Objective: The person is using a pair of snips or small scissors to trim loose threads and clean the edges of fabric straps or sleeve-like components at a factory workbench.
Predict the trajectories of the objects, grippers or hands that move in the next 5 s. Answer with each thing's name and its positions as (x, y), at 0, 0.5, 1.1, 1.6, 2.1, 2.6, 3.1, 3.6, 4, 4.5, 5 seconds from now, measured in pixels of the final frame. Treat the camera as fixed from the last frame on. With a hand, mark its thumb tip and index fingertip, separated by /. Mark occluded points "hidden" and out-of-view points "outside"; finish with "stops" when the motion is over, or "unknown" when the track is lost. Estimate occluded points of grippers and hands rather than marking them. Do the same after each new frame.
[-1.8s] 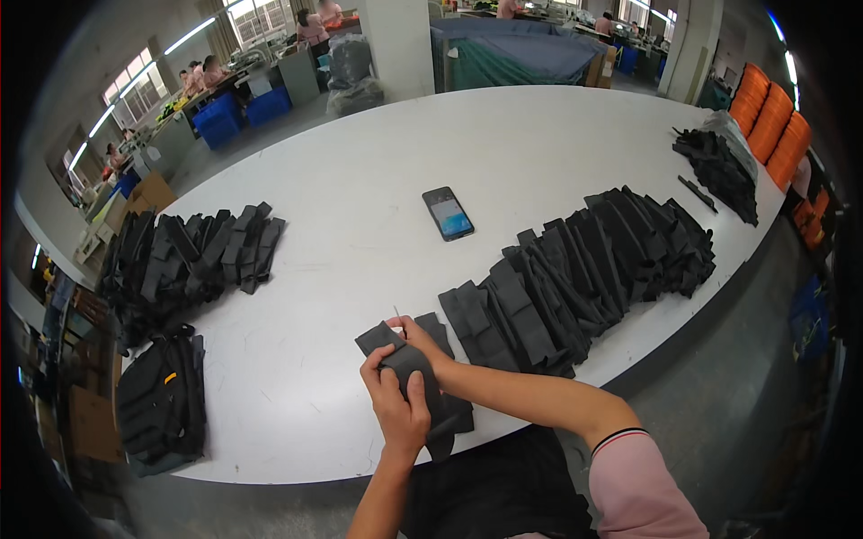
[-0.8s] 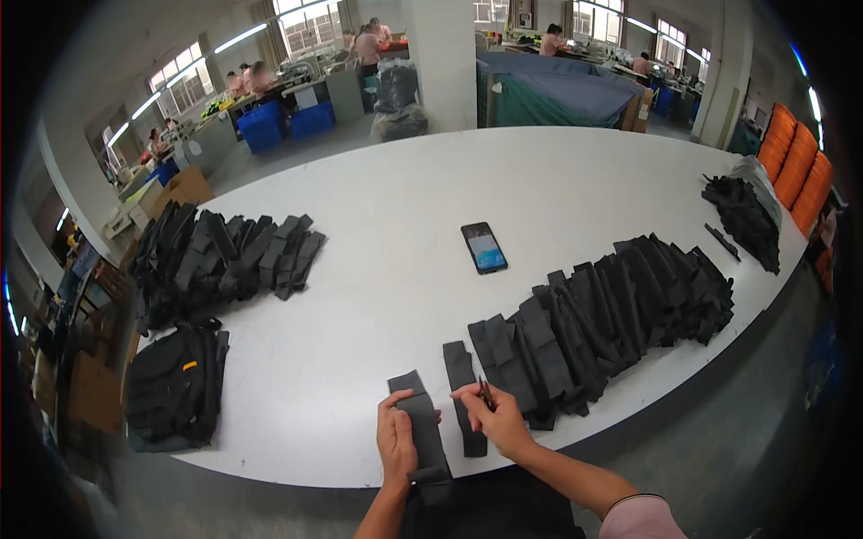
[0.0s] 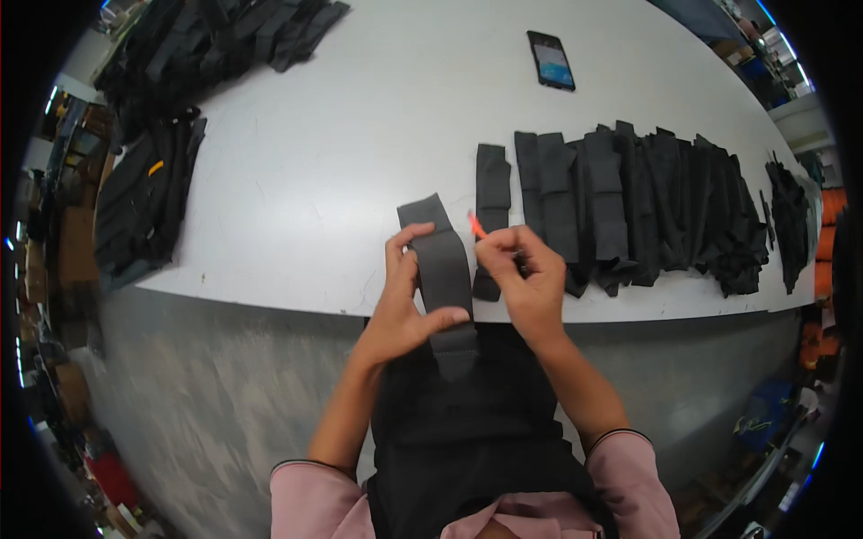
thread snips with orange cord: (520, 264) (486, 299) (522, 312) (537, 275) (494, 302) (496, 289) (471, 291) (476, 299) (491, 295) (488, 303) (492, 312)
dark gray fabric strap: (442, 280) (431, 278) (419, 275) (413, 276) (432, 263) (443, 268) (445, 266) (446, 270) (453, 292) (458, 305) (459, 310)
left hand: (471, 312)/(447, 246) (421, 237)/(410, 210) (409, 237)/(403, 208) (402, 241)/(399, 210) (399, 256)/(392, 230) (441, 285)/(432, 283) (454, 292)/(443, 286) (456, 301)/(446, 290) (455, 312)/(450, 303) (453, 320)/(454, 311) (452, 327)/(452, 318)
right hand: (472, 254)/(476, 246) (455, 314)/(448, 302) (483, 324)/(479, 302) (499, 279)/(504, 286) (461, 297)/(465, 287) (483, 299)/(494, 267) (473, 300)/(479, 276) (469, 303)/(474, 282) (504, 301)/(499, 277) (505, 311)/(492, 289) (513, 316)/(494, 298)

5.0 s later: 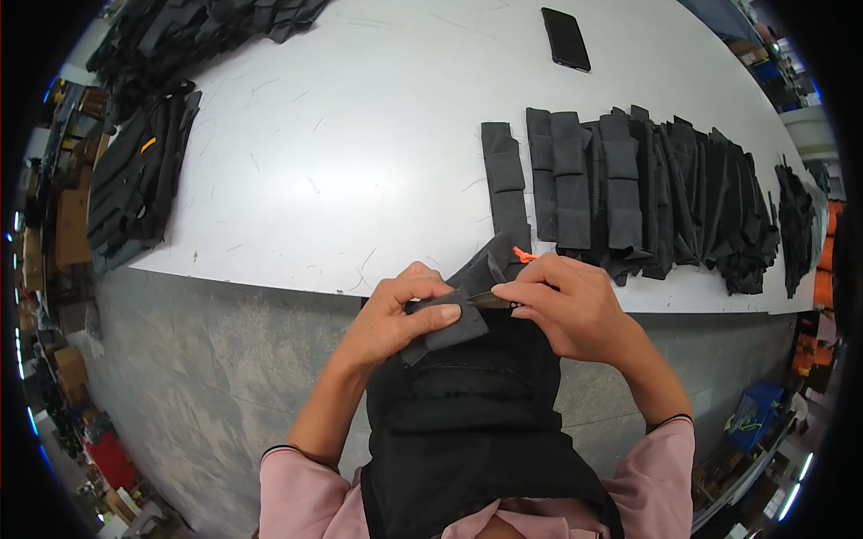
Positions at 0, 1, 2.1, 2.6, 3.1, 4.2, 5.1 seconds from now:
thread snips with orange cord: (500, 302) (481, 282) (513, 297) (496, 248) (492, 313) (470, 318) (485, 321)
dark gray fabric strap: (465, 296) (439, 249) (458, 271) (451, 285) (444, 294) (451, 298) (455, 295)
left hand: (457, 315)/(457, 305) (451, 275)/(444, 267) (440, 261)/(444, 278) (449, 269)/(463, 277) (441, 259)/(448, 263) (451, 269)/(453, 264) (455, 268)/(456, 265)
right hand: (522, 306)/(504, 287) (492, 290)/(487, 268) (497, 300)/(491, 261) (470, 255)/(476, 250) (485, 323)/(493, 299) (501, 329)/(481, 310) (487, 331)/(488, 309)

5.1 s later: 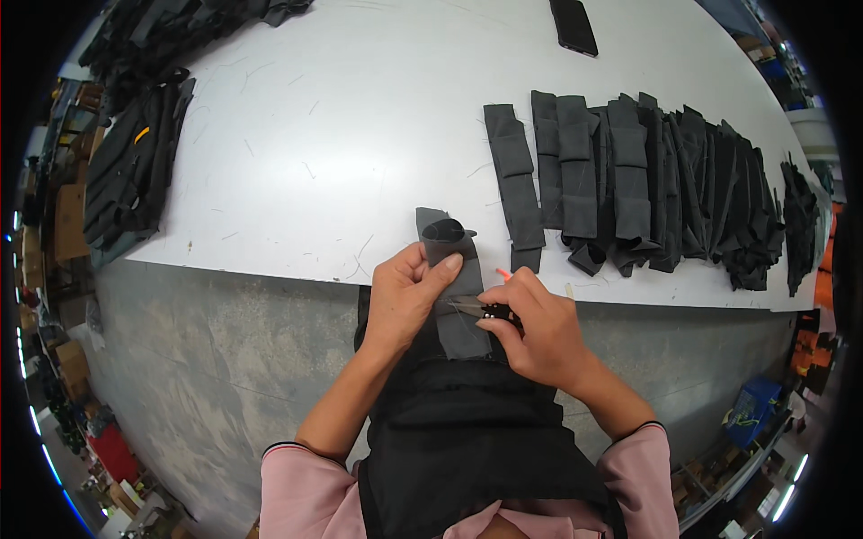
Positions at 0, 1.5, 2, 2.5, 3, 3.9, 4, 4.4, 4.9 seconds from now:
thread snips with orange cord: (487, 311) (516, 226) (530, 202) (508, 192) (498, 210) (507, 220) (518, 251) (488, 254) (492, 254)
dark gray fabric strap: (456, 284) (383, 220) (348, 198) (271, 176) (231, 170) stops
dark gray fabric strap: (515, 183) (515, 183) (515, 183) (509, 163) (459, 193) (463, 256) (460, 246) (459, 249) (458, 258)
left hand: (456, 256)/(457, 253) (343, 222)/(358, 243) (318, 242)/(329, 229) (258, 224)/(255, 169) (488, 241)/(440, 177) (441, 222)/(463, 237) (432, 214)/(461, 236) (440, 216)/(462, 244) (440, 220)/(455, 249)
right hand: (489, 322)/(491, 299) (493, 220)/(480, 220) (509, 200)/(517, 178) (503, 198)/(531, 162) (476, 222)/(473, 215) (491, 252)/(481, 237) (488, 250)/(498, 226) (492, 270)/(496, 237) (492, 266)/(493, 242)

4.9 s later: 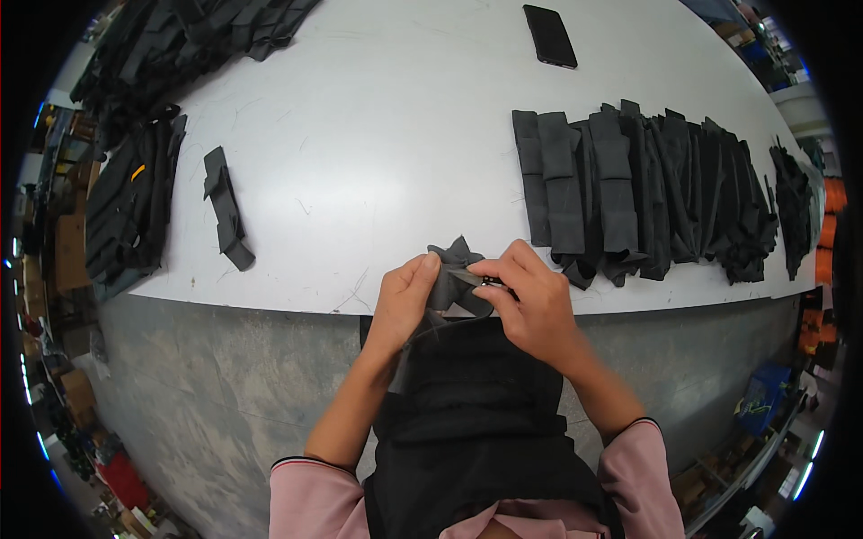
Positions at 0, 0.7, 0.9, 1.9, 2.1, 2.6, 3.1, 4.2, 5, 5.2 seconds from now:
thread snips with orange cord: (483, 280) (467, 308) (464, 314) (481, 322) (509, 313) (506, 284) (477, 301) (475, 297) (474, 303) (458, 295)
dark gray fabric strap: (449, 288) (433, 324) (432, 327) (436, 331) (447, 285) (453, 261) (435, 249) (426, 247) (401, 245) (406, 244)
left hand: (431, 249)/(448, 276) (445, 267)/(463, 289) (447, 275)/(463, 296) (447, 283)/(460, 307) (435, 269)/(442, 278) (459, 307)/(442, 258) (451, 287)/(416, 256) (444, 285)/(419, 246) (386, 250)/(429, 235) (392, 253)/(428, 235)
right hand: (484, 292)/(483, 269) (488, 308)/(470, 299) (485, 312)/(468, 304) (495, 328)/(486, 312) (505, 327)/(500, 299) (479, 295)/(482, 270) (484, 313)/(482, 287) (483, 307)/(483, 284) (471, 309)/(474, 290) (461, 301)/(462, 283)

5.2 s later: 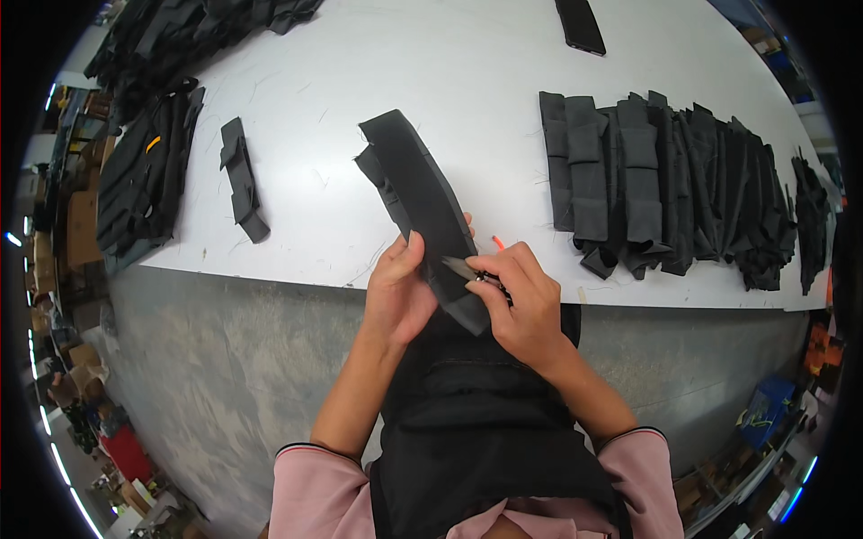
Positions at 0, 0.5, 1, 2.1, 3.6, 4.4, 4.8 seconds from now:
thread snips with orange cord: (476, 275) (471, 307) (488, 290) (499, 280) (484, 283) (447, 308) (487, 322)
dark gray fabric strap: (425, 218) (428, 228) (426, 229) (445, 242) (441, 255) (445, 255) (440, 268)
left hand: (410, 228)/(448, 212) (409, 230)/(434, 216) (410, 243)/(433, 227) (424, 244)/(455, 240) (425, 248)/(447, 260) (451, 257)/(455, 287) (424, 243)/(462, 235)
right hand: (478, 281)/(480, 262) (478, 313)/(476, 297) (486, 299)/(487, 278) (508, 294)/(509, 274) (477, 291)/(477, 271) (462, 314)/(458, 301) (461, 328)/(466, 287)

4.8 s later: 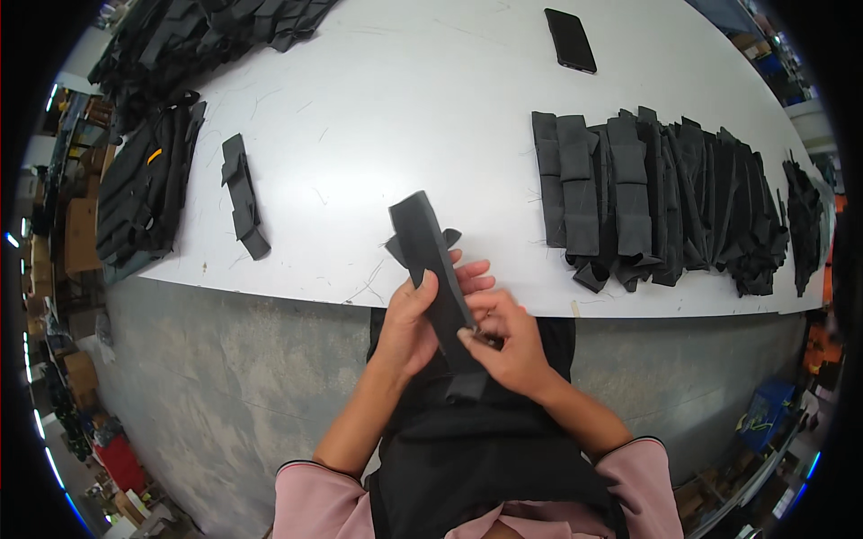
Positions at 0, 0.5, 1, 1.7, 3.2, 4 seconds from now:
thread snips with orange cord: (483, 337) (498, 275) (504, 283) (491, 282) (529, 275) (545, 250)
dark gray fabric strap: (437, 286) (448, 296) (448, 299) (458, 299) (435, 270) (502, 313)
left hand: (421, 261)/(457, 253) (447, 275)/(461, 282) (456, 280)/(461, 281) (475, 307)/(476, 291) (466, 285)/(460, 246) (416, 313)/(406, 234)
right hand: (458, 343)/(463, 303) (498, 284)/(501, 261) (501, 289)/(505, 269) (497, 289)/(497, 267) (522, 278)/(536, 257) (519, 253)/(522, 261)

